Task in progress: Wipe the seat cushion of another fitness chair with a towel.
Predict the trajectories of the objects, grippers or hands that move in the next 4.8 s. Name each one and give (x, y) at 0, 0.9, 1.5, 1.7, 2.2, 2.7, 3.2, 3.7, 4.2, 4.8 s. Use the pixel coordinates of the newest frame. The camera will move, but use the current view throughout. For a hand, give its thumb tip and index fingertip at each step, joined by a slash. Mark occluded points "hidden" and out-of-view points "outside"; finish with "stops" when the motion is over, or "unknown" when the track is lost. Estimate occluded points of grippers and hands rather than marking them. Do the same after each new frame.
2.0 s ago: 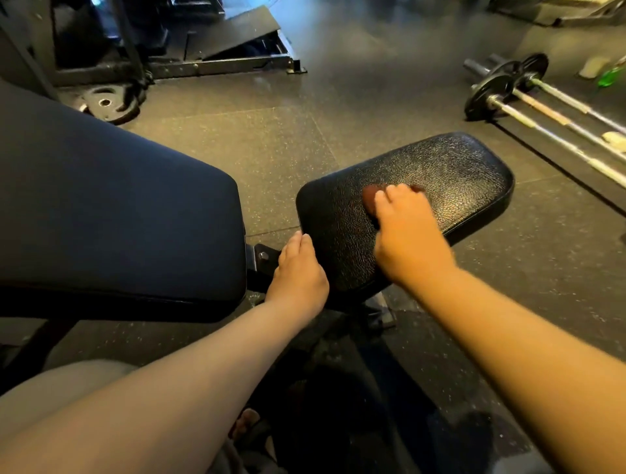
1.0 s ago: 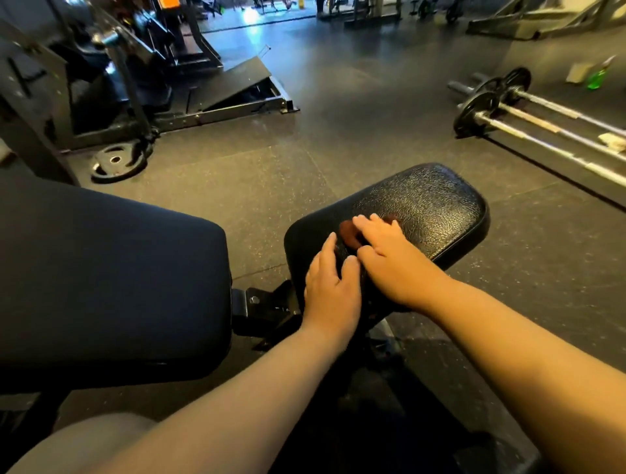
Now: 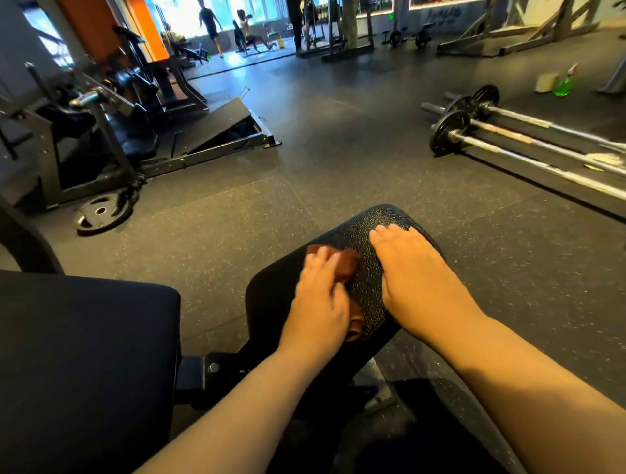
brown towel: (341, 279) (374, 255) (382, 235) (386, 221) (408, 226) (423, 236) (433, 249) (427, 225) (386, 236) (376, 293)
left hand: (335, 279)/(333, 249) (372, 257)/(377, 225) (373, 227)/(376, 207) (382, 214)/(385, 197) (405, 211)/(418, 218) (427, 219)/(430, 230) (446, 232)/(436, 243) (432, 244)/(438, 241) (393, 237)/(389, 217) (381, 282)/(376, 246)
right hand: (392, 271)/(377, 237) (403, 252)/(389, 213) (414, 246)/(407, 208) (423, 242)/(417, 207) (439, 248)/(436, 213) (461, 235)/(459, 212) (465, 239)/(453, 243) (450, 238)/(442, 236) (435, 247)/(432, 240) (385, 259)/(373, 231)

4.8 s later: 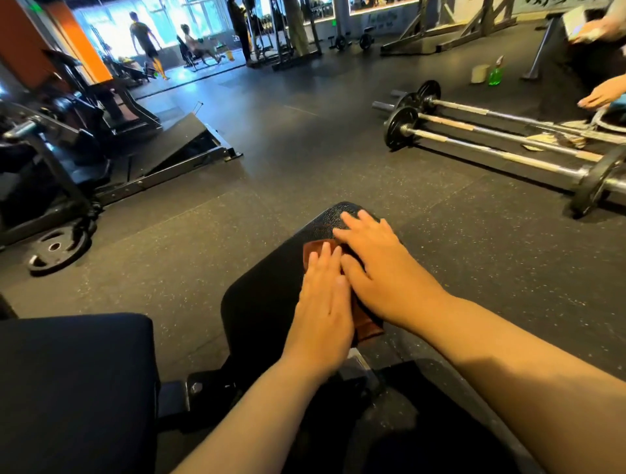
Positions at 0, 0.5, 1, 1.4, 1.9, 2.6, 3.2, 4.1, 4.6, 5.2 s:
brown towel: (342, 288) (316, 296) (309, 282) (299, 304) (296, 328) (347, 316) (371, 311) (264, 334) (276, 310) (299, 274)
left hand: (345, 277)/(337, 243) (298, 289)/(298, 265) (289, 285)/(300, 264) (279, 304)/(275, 278) (274, 326)/(273, 293) (282, 328)/(280, 295) (263, 359)/(274, 319) (257, 349)/(264, 314) (291, 301)/(269, 297) (284, 268)/(277, 252)
right hand: (347, 254)/(333, 230) (332, 290)/(326, 281) (312, 280)/(310, 262) (316, 324)/(307, 303) (305, 347)/(294, 317) (356, 350)/(380, 296) (357, 347)/(386, 310) (284, 355)/(267, 319) (305, 291)/(283, 265) (353, 292)/(342, 247)

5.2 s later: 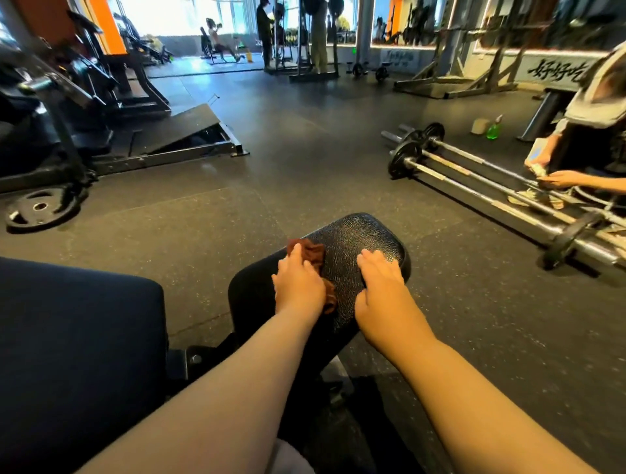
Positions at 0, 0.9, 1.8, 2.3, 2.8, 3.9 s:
brown towel: (313, 268) (394, 233) (549, 277) hidden hidden hidden
left hand: (301, 260)/(294, 245) (386, 226)/(399, 213) (547, 280)/(531, 257) unknown
right hand: (366, 289)/(361, 248) (421, 295)/(421, 292) (535, 280)/(520, 277) unknown

